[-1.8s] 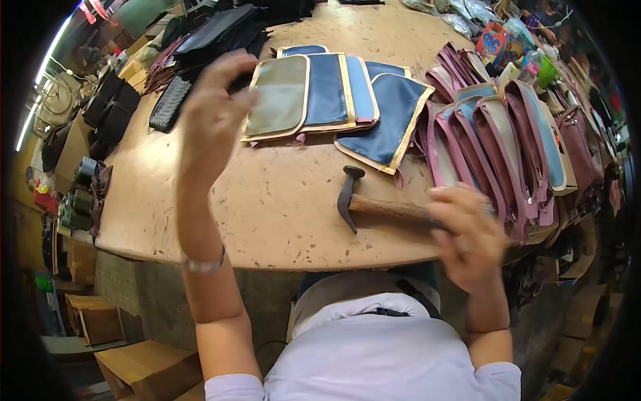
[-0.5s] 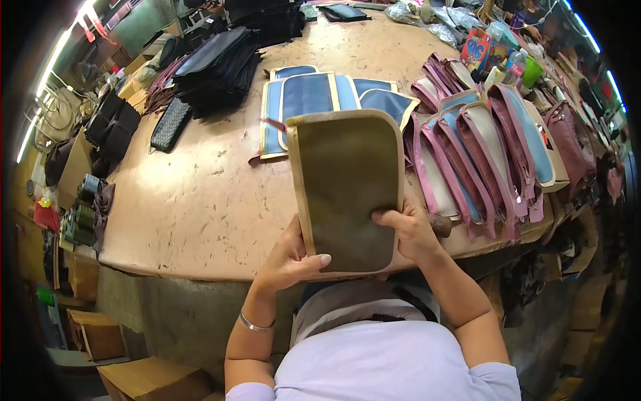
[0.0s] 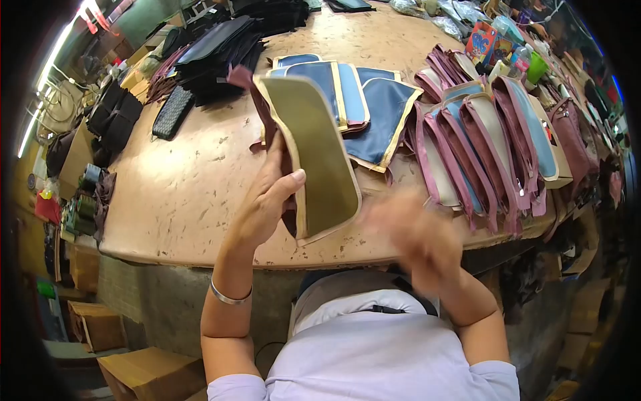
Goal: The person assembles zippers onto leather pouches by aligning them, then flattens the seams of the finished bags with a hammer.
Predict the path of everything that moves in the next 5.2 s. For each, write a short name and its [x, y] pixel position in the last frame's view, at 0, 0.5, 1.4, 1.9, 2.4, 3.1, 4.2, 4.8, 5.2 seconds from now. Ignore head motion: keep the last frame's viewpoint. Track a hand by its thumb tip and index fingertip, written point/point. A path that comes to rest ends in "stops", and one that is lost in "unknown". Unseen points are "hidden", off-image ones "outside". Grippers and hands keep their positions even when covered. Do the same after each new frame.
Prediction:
olive and cream leather pouch with pink zipper: [312, 158] [371, 153] [379, 174] [376, 197] [372, 196] [360, 167] [369, 163] [372, 151] [370, 155]
left hand: [301, 176]/[290, 129] [335, 214]/[347, 174] [329, 199]/[353, 181] [352, 165]/[375, 141] [332, 167]/[361, 145] [328, 233]/[325, 197] [345, 237]/[350, 203] [358, 215]/[367, 195] [356, 211]/[357, 198]
right hand: [395, 247]/[382, 218] [394, 283]/[378, 274] [400, 142]/[397, 138] [393, 141]/[401, 125] [399, 127]/[396, 111] [387, 166]/[377, 155] [358, 242]/[376, 187] [384, 219]/[383, 207] [373, 211]/[376, 203]

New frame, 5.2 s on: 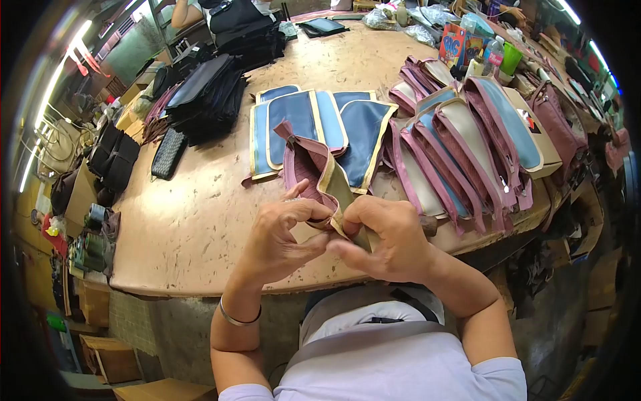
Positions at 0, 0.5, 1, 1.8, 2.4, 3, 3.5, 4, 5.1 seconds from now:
olive and cream leather pouch with pink zipper: [324, 188] [327, 195] [323, 208] [316, 202] [316, 202] [317, 201] [321, 200] [326, 197] [326, 203]
left hand: [331, 234]/[330, 223] [334, 240]/[332, 233] [310, 224]/[316, 230] [313, 247]/[308, 232] [309, 243]/[306, 231] [310, 230]/[305, 213] [311, 232]/[312, 224] [321, 232]/[320, 216] [313, 244]/[318, 230]
right hand: [342, 233]/[344, 226] [337, 228]/[345, 219] [326, 227]/[314, 195] [325, 236]/[324, 217] [327, 231]/[320, 220] [330, 226]/[322, 208] [332, 227]/[332, 213] [336, 223]/[340, 218] [340, 231]/[345, 222]

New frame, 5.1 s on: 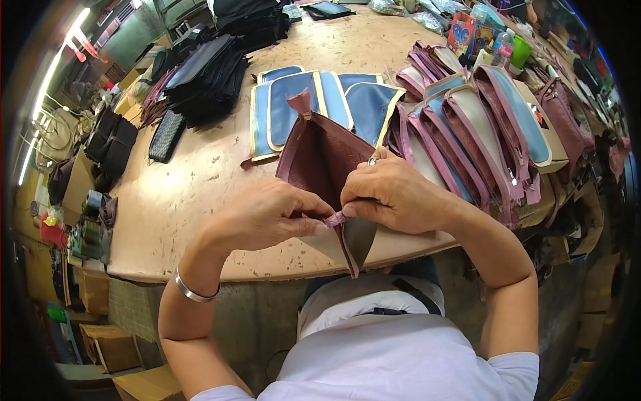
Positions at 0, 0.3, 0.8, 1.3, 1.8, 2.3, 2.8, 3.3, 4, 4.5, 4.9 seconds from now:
olive and cream leather pouch with pink zipper: [330, 185] [331, 185] [332, 180] [331, 210] [338, 205] [343, 226] [346, 228] [343, 229] [340, 233] [338, 235] [336, 239]
left hand: [316, 230]/[321, 214] [318, 226]/[321, 214] [334, 231]/[329, 216] [319, 237]/[330, 229] [332, 229]/[346, 220] [326, 223]/[333, 204] [326, 215]/[338, 209] [338, 214]/[346, 208] [312, 219]/[319, 216] [314, 218]/[320, 215] [303, 223]/[307, 214]
right hand: [346, 216]/[351, 207] [346, 214]/[351, 207] [347, 224]/[351, 212] [368, 222]/[368, 215] [368, 217]/[367, 210] [374, 212]/[372, 203] [368, 208]/[367, 199] [357, 209]/[359, 203] [356, 210]/[359, 207] [343, 210]/[349, 207] [340, 213]/[342, 208]

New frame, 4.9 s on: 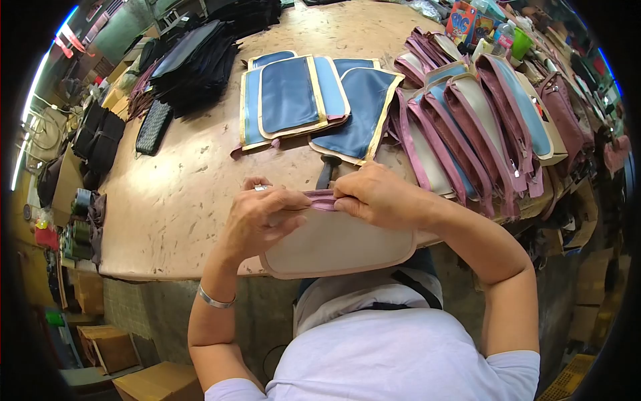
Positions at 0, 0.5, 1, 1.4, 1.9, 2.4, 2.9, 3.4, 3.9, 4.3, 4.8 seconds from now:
olive and cream leather pouch with pink zipper: [335, 234] [335, 234] [332, 235] [328, 238] [331, 237] [334, 245] [309, 189] [321, 177] [308, 185] [267, 219] [283, 175]
left hand: [299, 216]/[303, 207] [292, 217]/[297, 216] [295, 218]/[299, 212] [285, 222]/[287, 212] [284, 222]/[290, 219] [291, 229]/[293, 220] [258, 215]/[259, 200] [279, 209]/[286, 207] [274, 216]/[256, 180] [250, 271]/[213, 196] [294, 213]/[271, 167]
right hand: [339, 205]/[341, 200] [327, 208]/[331, 205] [316, 214]/[317, 205] [321, 214]/[319, 208] [303, 216]/[306, 207] [306, 226]/[305, 218] [289, 194]/[288, 186] [305, 193]/[301, 183] [295, 197]/[281, 194] [272, 201]/[251, 195] [304, 197]/[301, 167]

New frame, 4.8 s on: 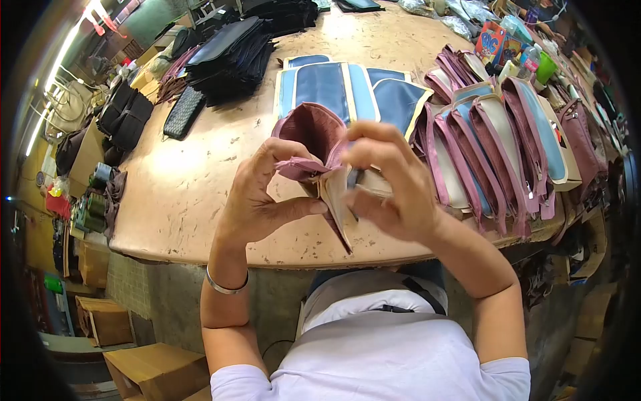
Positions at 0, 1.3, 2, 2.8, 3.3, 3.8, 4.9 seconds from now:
olive and cream leather pouch with pink zipper: [320, 170] [312, 160] [314, 164] [311, 167] [309, 166] [312, 166] [303, 172]
left hand: [326, 207]/[310, 162] [311, 193]/[307, 162] [310, 188]/[299, 154] [305, 195]/[292, 180] [301, 198]/[306, 199] [311, 196]/[296, 169] [294, 208]/[299, 195]
right hand: [338, 193]/[341, 165] [326, 190]/[328, 185] [325, 190]/[332, 185] [321, 182]/[319, 170] [317, 181]/[320, 169] [319, 190]/[322, 173] [322, 195]/[309, 181]

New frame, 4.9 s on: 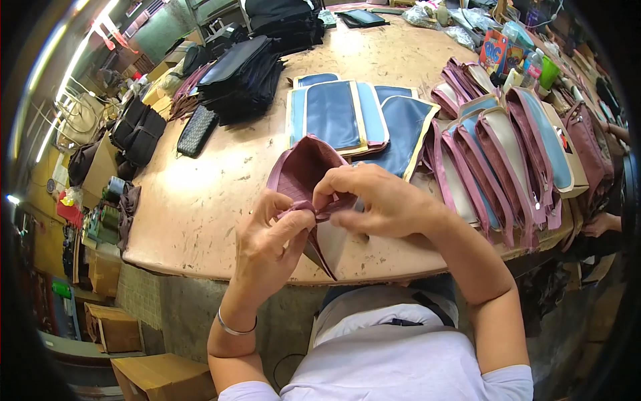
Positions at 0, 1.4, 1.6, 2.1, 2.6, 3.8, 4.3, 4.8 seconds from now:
olive and cream leather pouch with pink zipper: [316, 195] [323, 197] [323, 198] [322, 199] [319, 200] [313, 201] [338, 244] [347, 254]
left hand: [307, 228]/[312, 218] [310, 235]/[313, 234] [310, 235]/[314, 235] [313, 233]/[309, 221] [313, 226]/[311, 220] [313, 240]/[313, 228] [337, 240]/[330, 228] [361, 234]/[356, 220]
right hand: [334, 217]/[321, 203] [333, 222]/[336, 219] [334, 225]/[337, 221] [338, 226]/[336, 219] [341, 227]/[349, 218] [346, 221]/[338, 214] [373, 197]/[361, 201] [377, 222]/[373, 221]

